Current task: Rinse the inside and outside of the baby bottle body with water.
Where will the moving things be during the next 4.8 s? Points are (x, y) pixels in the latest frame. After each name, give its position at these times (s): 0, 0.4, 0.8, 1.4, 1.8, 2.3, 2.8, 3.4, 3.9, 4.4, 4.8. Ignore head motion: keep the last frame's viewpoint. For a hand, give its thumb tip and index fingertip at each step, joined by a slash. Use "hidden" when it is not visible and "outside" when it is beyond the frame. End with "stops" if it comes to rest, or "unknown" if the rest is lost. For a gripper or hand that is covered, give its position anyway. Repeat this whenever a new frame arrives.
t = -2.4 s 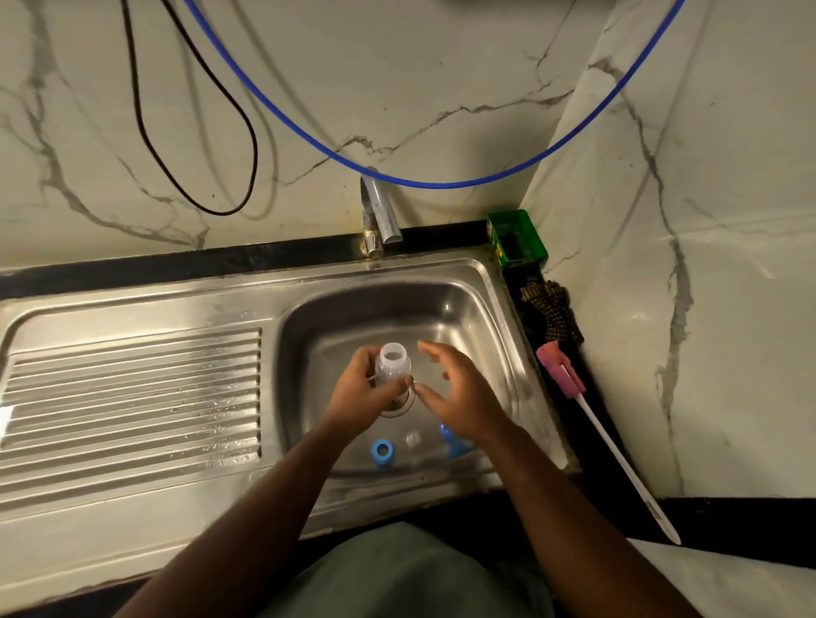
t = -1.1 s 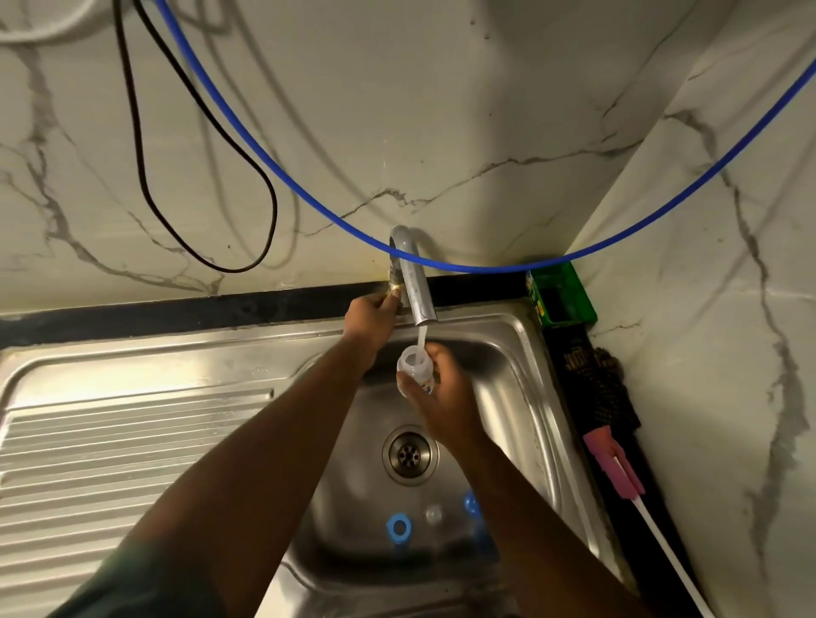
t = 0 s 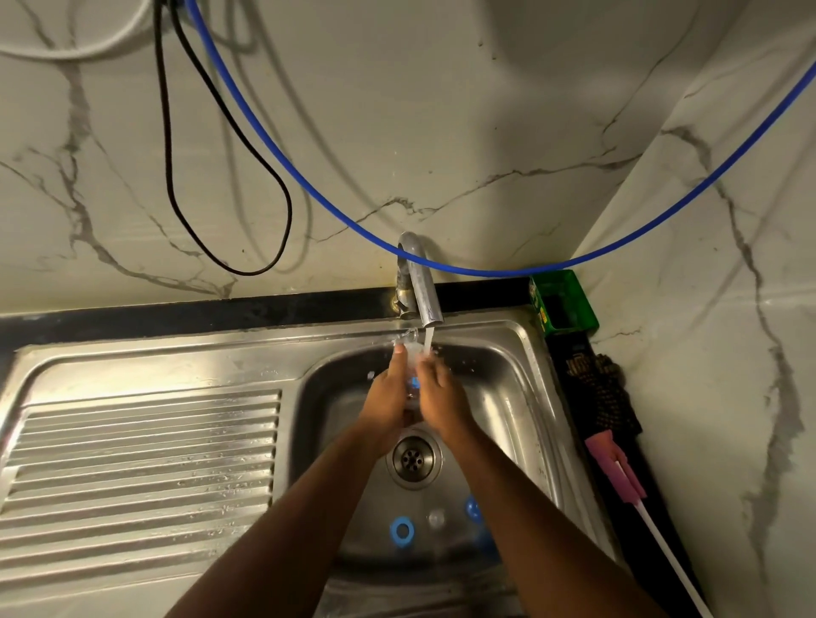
left hand: (401, 346)/(427, 369) (403, 343)/(436, 360) (395, 350)/(427, 371) (399, 342)/(430, 360) (409, 355)/(427, 374) (399, 353)/(432, 367) (401, 346)/(428, 366) (397, 344)/(431, 367) (414, 350)/(435, 385) (405, 351)/(436, 365) (403, 344)/(433, 373)
right hand: (422, 354)/(416, 354) (413, 349)/(406, 344) (411, 360)/(414, 338) (411, 369)/(421, 336) (413, 360)/(406, 336) (425, 358)/(420, 342) (416, 348)/(409, 339) (413, 361)/(410, 337) (422, 356)/(407, 344) (415, 343)/(404, 327) (432, 352)/(412, 355)

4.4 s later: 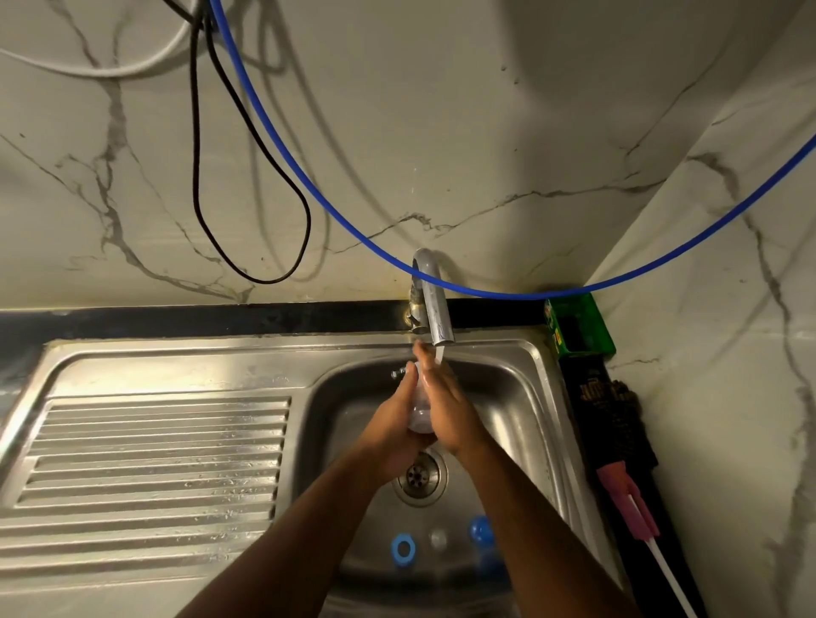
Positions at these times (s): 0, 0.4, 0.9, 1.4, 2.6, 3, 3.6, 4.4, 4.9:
clear plastic baby bottle body: (420, 403) (421, 393) (411, 387) (419, 387) (429, 386) (429, 392) (434, 398) (423, 386) (430, 397)
left hand: (415, 367)/(446, 382) (413, 359)/(442, 390) (406, 366)/(440, 377) (414, 366)/(443, 382) (421, 361)/(445, 375) (417, 368)/(444, 382) (456, 418)/(440, 381) (403, 382)/(440, 389) (418, 372)/(445, 390)
right hand: (425, 360)/(415, 342) (441, 370)/(422, 371) (433, 385)/(431, 368) (425, 395)/(432, 370) (444, 355)/(435, 352) (449, 362)/(434, 357) (450, 391)/(456, 371) (399, 365)/(409, 364) (407, 360)/(412, 357)

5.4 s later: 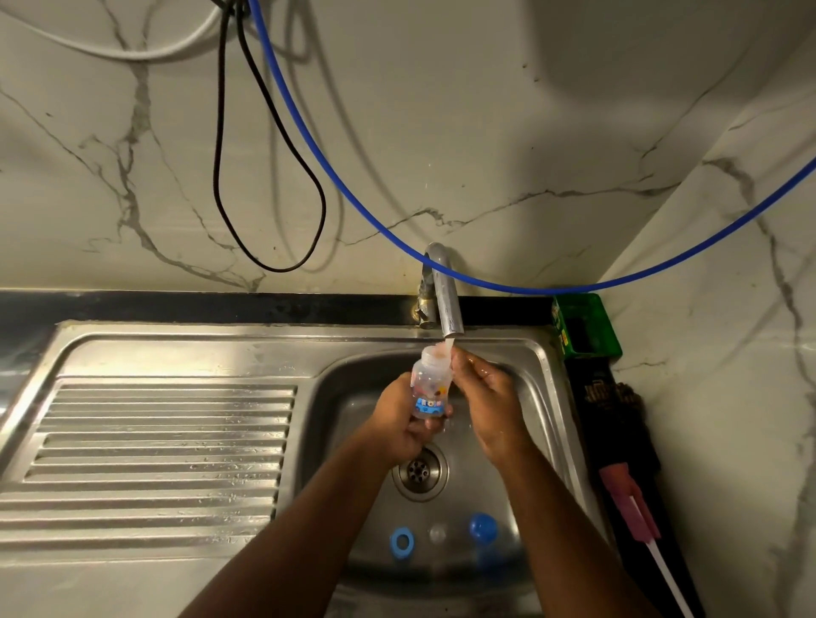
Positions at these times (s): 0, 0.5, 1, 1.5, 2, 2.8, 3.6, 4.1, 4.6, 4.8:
clear plastic baby bottle body: (432, 384) (434, 387) (430, 377) (426, 380) (450, 375) (454, 409) (450, 463) (450, 457) (480, 390) (439, 427)
left hand: (423, 377)/(448, 396) (430, 375)/(453, 398) (412, 360)/(429, 371) (408, 363)/(421, 365) (421, 353)/(430, 363) (411, 371)/(408, 345) (325, 509)/(325, 446) (325, 504)/(324, 444) (324, 508)/(325, 452) (321, 507)/(325, 453)
right hand: (456, 357)/(447, 348) (432, 361)/(432, 346) (437, 365)/(434, 349) (434, 356)/(444, 356) (426, 382)/(452, 349) (434, 422)/(459, 399) (437, 473)/(446, 444) (440, 467)/(454, 444) (464, 394)/(496, 366) (436, 433)/(448, 417)

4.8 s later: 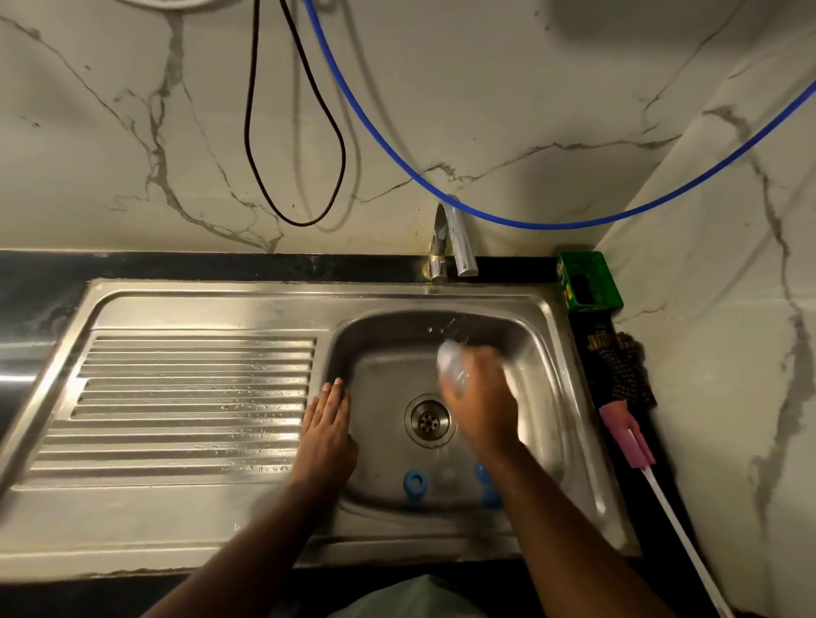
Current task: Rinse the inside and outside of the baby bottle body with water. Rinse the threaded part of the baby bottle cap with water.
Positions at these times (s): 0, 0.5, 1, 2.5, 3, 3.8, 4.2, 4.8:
clear plastic baby bottle body: (453, 366) (437, 391) (420, 419) (147, 384) stops
blue threaded bottle cap ring: (414, 482) (414, 482) (414, 482) (414, 482) (414, 482) (409, 450) (407, 433) (460, 320)
left hand: (342, 444)/(344, 398) (343, 442)/(342, 398) (419, 462)/(406, 410) (153, 425)/(128, 381) (268, 464)/(278, 447) (366, 459)/(369, 444) (380, 437)/(378, 426) (444, 292)/(440, 298)
right hand: (449, 371)/(460, 357) (460, 432)/(470, 418) (395, 429)/(424, 395) (138, 412)/(173, 369) (273, 413)/(278, 405) (422, 474)/(415, 467) (402, 441)/(410, 428) (446, 330)/(465, 307)

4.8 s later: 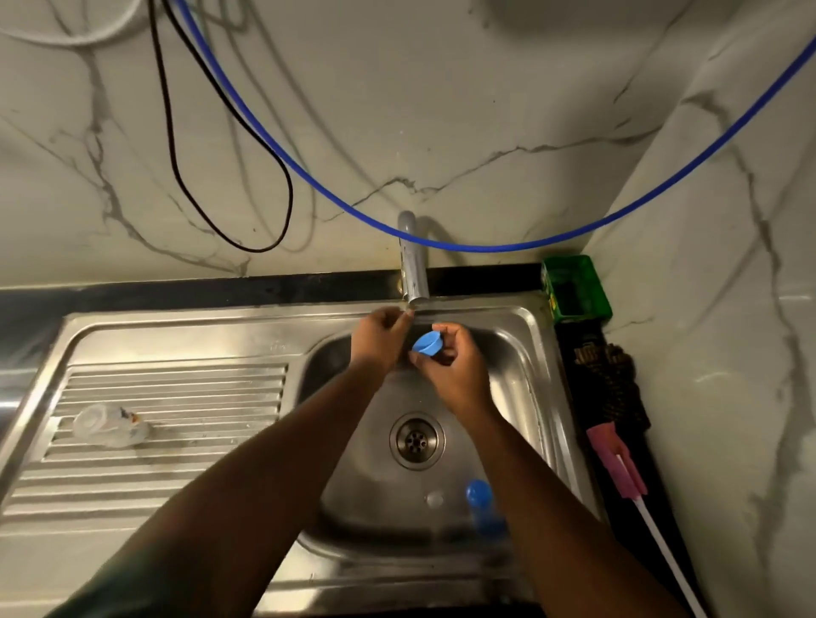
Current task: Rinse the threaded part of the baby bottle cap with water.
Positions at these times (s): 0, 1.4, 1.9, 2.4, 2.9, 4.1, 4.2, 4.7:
blue threaded bottle cap ring: (428, 343) hidden (397, 326) (408, 323) stops
left hand: (410, 313)/(409, 319) (404, 307)/(434, 338) (394, 306)/(415, 333) (403, 302)/(426, 333) (397, 306)/(426, 325) (402, 307)/(424, 328) stops
right hand: (412, 356)/(433, 329) (411, 316)/(412, 326) (401, 337)/(398, 330) (411, 333)/(411, 325) (411, 342)/(410, 325) (406, 319)/(403, 321) (401, 337)/(401, 328) (418, 314)/(415, 315)

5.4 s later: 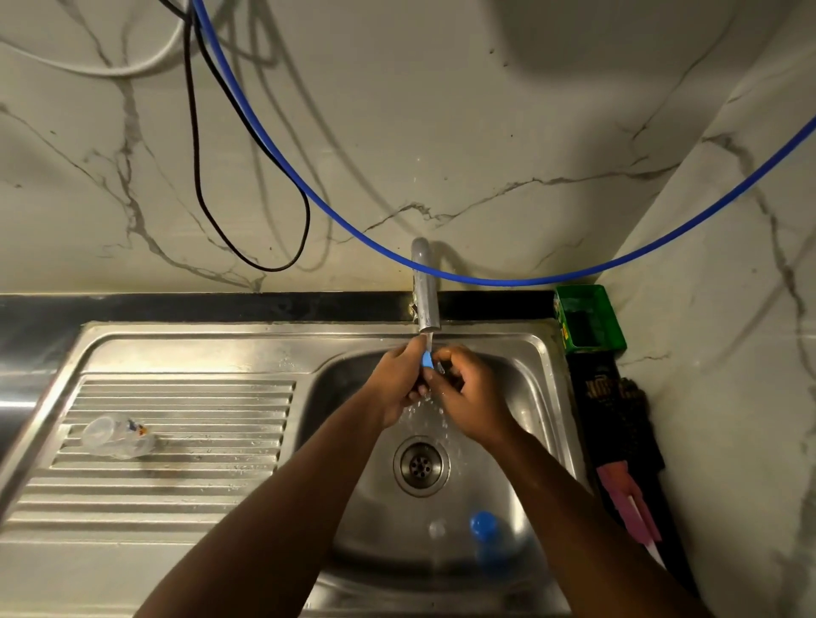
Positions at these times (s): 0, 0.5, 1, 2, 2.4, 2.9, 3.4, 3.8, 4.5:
blue threaded bottle cap ring: (427, 359) (414, 349) (419, 350) (408, 345) (431, 355) (412, 346) (421, 347) (416, 340) (427, 348)
left hand: (423, 335)/(440, 360) (406, 328)/(429, 351) (416, 330)/(433, 363) (404, 329)/(425, 357) (424, 334)/(441, 365) (404, 336)/(425, 353) (417, 329)/(439, 354) (409, 314)/(431, 345) (415, 321)/(438, 341)
right hand: (427, 372)/(428, 364) (414, 365)/(413, 345) (418, 361)/(419, 359) (408, 356)/(408, 347) (436, 340)/(433, 343) (415, 359)/(414, 337) (430, 346)/(423, 343) (414, 345)/(415, 338) (434, 322)/(427, 325)

